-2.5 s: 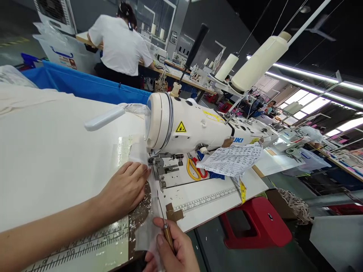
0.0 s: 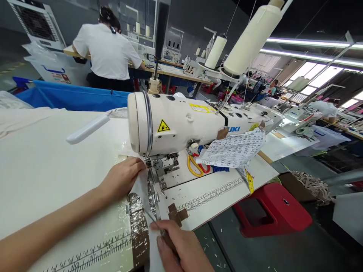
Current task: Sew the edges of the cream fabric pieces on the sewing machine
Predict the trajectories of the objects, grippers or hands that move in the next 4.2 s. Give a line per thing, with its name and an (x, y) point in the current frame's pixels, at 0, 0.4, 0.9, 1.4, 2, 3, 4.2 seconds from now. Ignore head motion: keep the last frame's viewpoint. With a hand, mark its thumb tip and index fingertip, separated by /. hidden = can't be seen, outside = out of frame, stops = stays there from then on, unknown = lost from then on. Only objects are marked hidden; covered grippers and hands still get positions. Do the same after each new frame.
sheer cream-white fabric piece: (147, 207) (147, 195) (147, 194) stops
wooden-handled awl: hidden (159, 189) (156, 187) (156, 186) (155, 186) stops

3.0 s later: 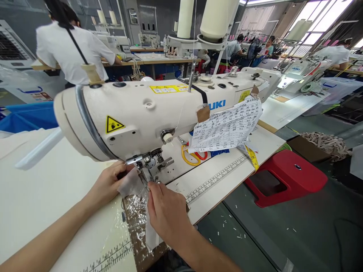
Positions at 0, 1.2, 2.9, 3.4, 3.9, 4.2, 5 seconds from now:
sheer cream-white fabric piece: (141, 193) (140, 195) (165, 225) (164, 226) (160, 239) (157, 237) (148, 228)
wooden-handled awl: (148, 187) (147, 187) hidden hidden (178, 238) (175, 231) (159, 204)
left hand: (137, 170)/(132, 177) (135, 172)/(135, 173) (128, 193)/(144, 180) (124, 189)/(143, 176) (128, 185)/(143, 176) (128, 186)/(145, 180) (129, 189)/(143, 182)

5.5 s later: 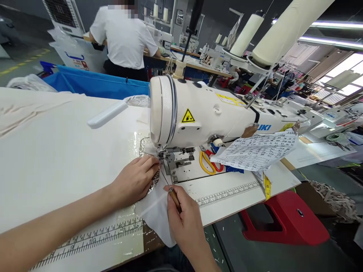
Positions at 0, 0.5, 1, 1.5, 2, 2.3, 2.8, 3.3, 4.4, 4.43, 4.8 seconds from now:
sheer cream-white fabric piece: (156, 206) (147, 198) (154, 196) (152, 193) (151, 194) (151, 194) (151, 194) (152, 191) (162, 215) stops
wooden-handled awl: (171, 191) (149, 224) (171, 186) (168, 180) (167, 180) (167, 180) (167, 179) (166, 178) (180, 236) (180, 237) (178, 228)
left hand: (152, 174)/(163, 168) (157, 166)/(158, 170) (157, 160)/(155, 165) (159, 160)/(155, 165) (159, 160)/(155, 165) (159, 160)/(156, 165) (159, 161)/(157, 163) (154, 162)/(155, 163) (156, 182)/(164, 172) (155, 182)/(164, 172) (156, 181)/(164, 169)
right hand: (171, 196)/(162, 192) (148, 231)/(135, 219) (176, 191)/(170, 182) (173, 186)/(166, 177) (171, 185)/(165, 177) (171, 184)/(165, 175) (170, 185)/(165, 177) (169, 185)/(165, 177) (184, 241)/(174, 227) (184, 241)/(174, 226) (183, 238)/(172, 218)

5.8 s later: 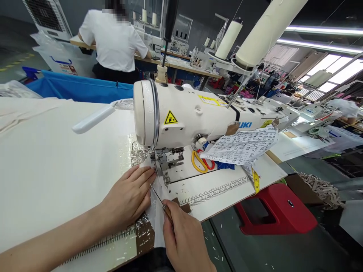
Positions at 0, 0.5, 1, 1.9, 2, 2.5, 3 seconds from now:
sheer cream-white fabric piece: (155, 204) (151, 193) (150, 199) (142, 165) (142, 165) (141, 162) (139, 155)
wooden-handled awl: (165, 208) (160, 194) (162, 201) (184, 202) (184, 202) (183, 201) (166, 206)
left hand: (150, 189)/(159, 178) (146, 178)/(153, 167) (151, 184)/(157, 174) (152, 190)/(159, 177) (152, 190)/(159, 178) (152, 191)/(158, 177) (150, 183)/(157, 171)
right hand: (171, 214)/(160, 203) (166, 201)/(156, 192) (166, 210)/(157, 198) (181, 204)/(174, 200) (181, 204)/(174, 200) (180, 204)/(176, 194) (164, 205)/(154, 199)

